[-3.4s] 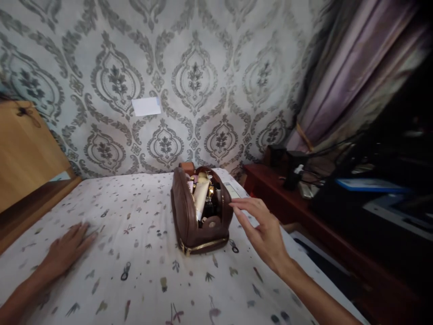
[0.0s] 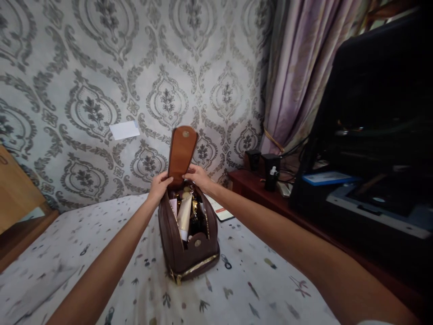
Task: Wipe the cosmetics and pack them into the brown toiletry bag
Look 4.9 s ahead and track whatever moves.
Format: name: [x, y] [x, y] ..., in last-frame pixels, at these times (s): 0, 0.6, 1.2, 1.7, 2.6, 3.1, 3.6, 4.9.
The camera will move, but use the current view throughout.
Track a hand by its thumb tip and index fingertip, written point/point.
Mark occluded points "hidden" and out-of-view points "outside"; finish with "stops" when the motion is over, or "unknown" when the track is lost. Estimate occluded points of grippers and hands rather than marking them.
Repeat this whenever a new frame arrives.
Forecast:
left hand: [175, 178]/[176, 174] [174, 188]/[177, 181] [168, 195]/[175, 190] [174, 204]/[176, 196] unknown

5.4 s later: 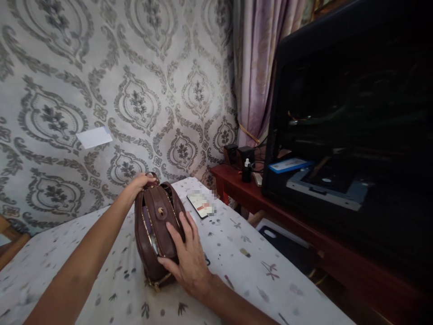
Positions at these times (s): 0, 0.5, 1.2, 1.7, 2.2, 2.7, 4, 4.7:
left hand: [157, 174]/[157, 175] [157, 180]/[154, 182] [146, 183]/[146, 184] [145, 180]/[146, 185] [160, 176]/[158, 180] [162, 178]/[158, 180] [142, 179]/[143, 185] [164, 183]/[159, 186]
right hand: [161, 257]/[166, 224] [165, 254]/[167, 224] [167, 251]/[162, 228] [167, 250]/[162, 228] [165, 252]/[166, 224] [164, 254]/[165, 225] [167, 246]/[167, 222] [167, 247]/[167, 222]

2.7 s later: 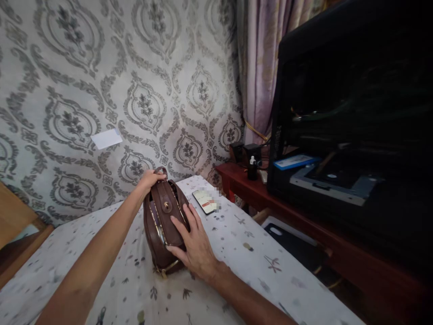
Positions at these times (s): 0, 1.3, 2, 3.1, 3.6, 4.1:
left hand: [168, 175]/[164, 178] [150, 176]/[150, 182] [170, 180]/[165, 183] stops
right hand: [170, 244]/[171, 218] [173, 237]/[172, 215] [172, 238]/[172, 216] [164, 192]/[168, 187] [163, 190]/[165, 190] [165, 192]/[167, 191]

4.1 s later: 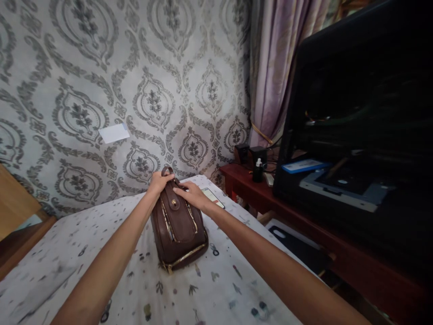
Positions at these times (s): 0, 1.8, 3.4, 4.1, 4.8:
left hand: [175, 175]/[171, 179] [158, 183]/[155, 189] [178, 178]/[171, 185] [184, 186]/[174, 193] [180, 196]/[184, 190]
right hand: [173, 188]/[174, 188] [179, 216]/[179, 200] unknown

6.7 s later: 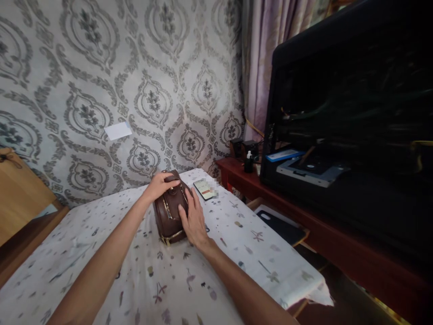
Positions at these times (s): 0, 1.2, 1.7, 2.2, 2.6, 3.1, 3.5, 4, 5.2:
left hand: [180, 182]/[176, 183] [159, 177]/[158, 185] [161, 179]/[160, 190] [166, 185]/[157, 196] [170, 191]/[161, 202] [167, 186]/[161, 193] [165, 191]/[165, 183] [177, 214]/[181, 202] [178, 217]/[180, 205]
right hand: [181, 205]/[185, 189] [171, 213]/[185, 190] [172, 213]/[185, 189] [171, 214]/[186, 189] [170, 214]/[185, 189] [175, 209]/[185, 190] [183, 204]/[185, 190] [179, 185]/[176, 178] [176, 183]/[178, 191]

